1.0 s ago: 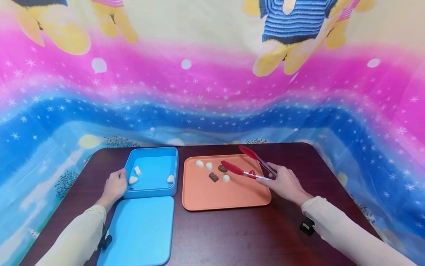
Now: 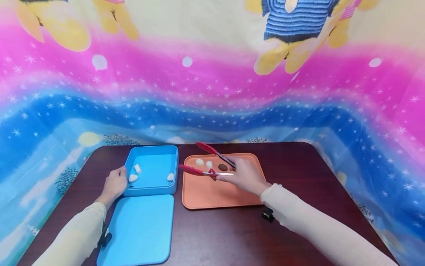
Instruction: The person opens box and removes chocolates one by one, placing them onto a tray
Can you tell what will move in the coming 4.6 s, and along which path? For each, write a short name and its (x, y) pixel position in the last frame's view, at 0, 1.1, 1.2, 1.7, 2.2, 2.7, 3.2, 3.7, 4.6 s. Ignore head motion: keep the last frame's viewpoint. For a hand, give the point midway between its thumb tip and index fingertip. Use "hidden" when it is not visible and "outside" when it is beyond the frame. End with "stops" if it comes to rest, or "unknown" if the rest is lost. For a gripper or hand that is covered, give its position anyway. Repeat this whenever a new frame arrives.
red-tipped metal tongs: (212, 165) (179, 167) (178, 166) (170, 170) (161, 172) (157, 175) (155, 178) (158, 174) (174, 172)
white heart-shaped chocolate: (133, 177) (133, 177) (133, 177) (133, 177) (133, 177) (133, 177) (133, 178) (135, 172) (149, 166)
right hand: (221, 168) (187, 168) (185, 168) (176, 172) (166, 174) (161, 177) (161, 181) (164, 176) (182, 176)

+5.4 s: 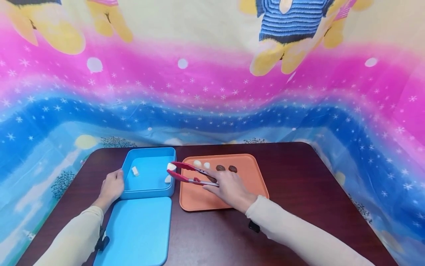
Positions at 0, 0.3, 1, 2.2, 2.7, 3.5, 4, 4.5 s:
red-tipped metal tongs: (197, 176) (209, 178) (218, 185) (213, 166) (185, 162) (167, 164) (165, 168) (164, 176)
white heart-shaped chocolate: (171, 167) (183, 168) (194, 178) stops
right hand: (203, 178) (215, 182) (224, 188) (220, 172) (192, 162) (169, 165) (170, 168) (169, 176)

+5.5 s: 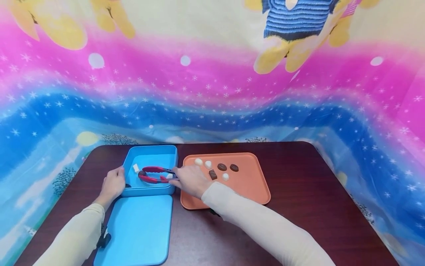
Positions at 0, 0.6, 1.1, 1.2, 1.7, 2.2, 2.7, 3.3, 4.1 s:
red-tipped metal tongs: (164, 175) (173, 171) (187, 172) (191, 173) (211, 181) (227, 187) (232, 192) (232, 193) (222, 186)
round dark chocolate: (142, 174) (148, 165) (161, 165) (165, 166) (184, 171) (199, 177) (205, 183) stops
right hand: (173, 180) (182, 177) (195, 176) (199, 177) (219, 184) (235, 191) (240, 197) (239, 197) (231, 190)

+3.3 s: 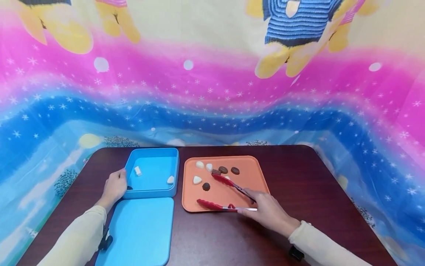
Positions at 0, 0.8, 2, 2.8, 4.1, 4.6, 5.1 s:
red-tipped metal tongs: (233, 196) (224, 188) (182, 174) (173, 172) (161, 175) stops
right hand: (240, 200) (232, 192) (191, 182) (180, 180) (165, 183) (163, 183) (169, 183)

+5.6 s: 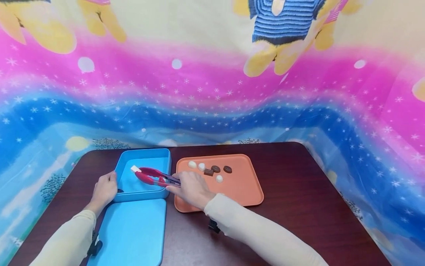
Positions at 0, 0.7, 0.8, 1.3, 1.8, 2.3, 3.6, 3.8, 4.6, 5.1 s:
red-tipped metal tongs: (163, 178) (183, 182) (187, 183) (202, 190) (225, 193) (235, 199) (235, 188) (231, 184) (199, 174) (184, 167)
white rectangular chocolate: (135, 169) (155, 170) (158, 171) (172, 175) (196, 178) (205, 184) stops
right hand: (170, 185) (192, 188) (195, 189) (211, 193) (235, 199) (243, 207) (246, 193) (240, 189) (208, 180) (191, 172)

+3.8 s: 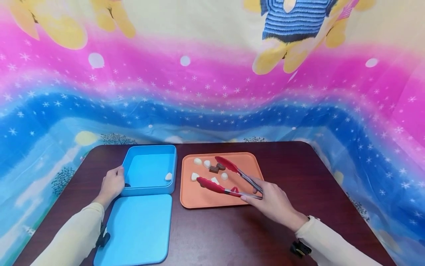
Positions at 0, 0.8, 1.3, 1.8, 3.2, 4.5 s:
red-tipped metal tongs: (237, 182) (205, 171) (191, 164) (173, 164) (160, 169) (155, 174)
right hand: (246, 187) (214, 177) (198, 169) (184, 165) (165, 170) (160, 175)

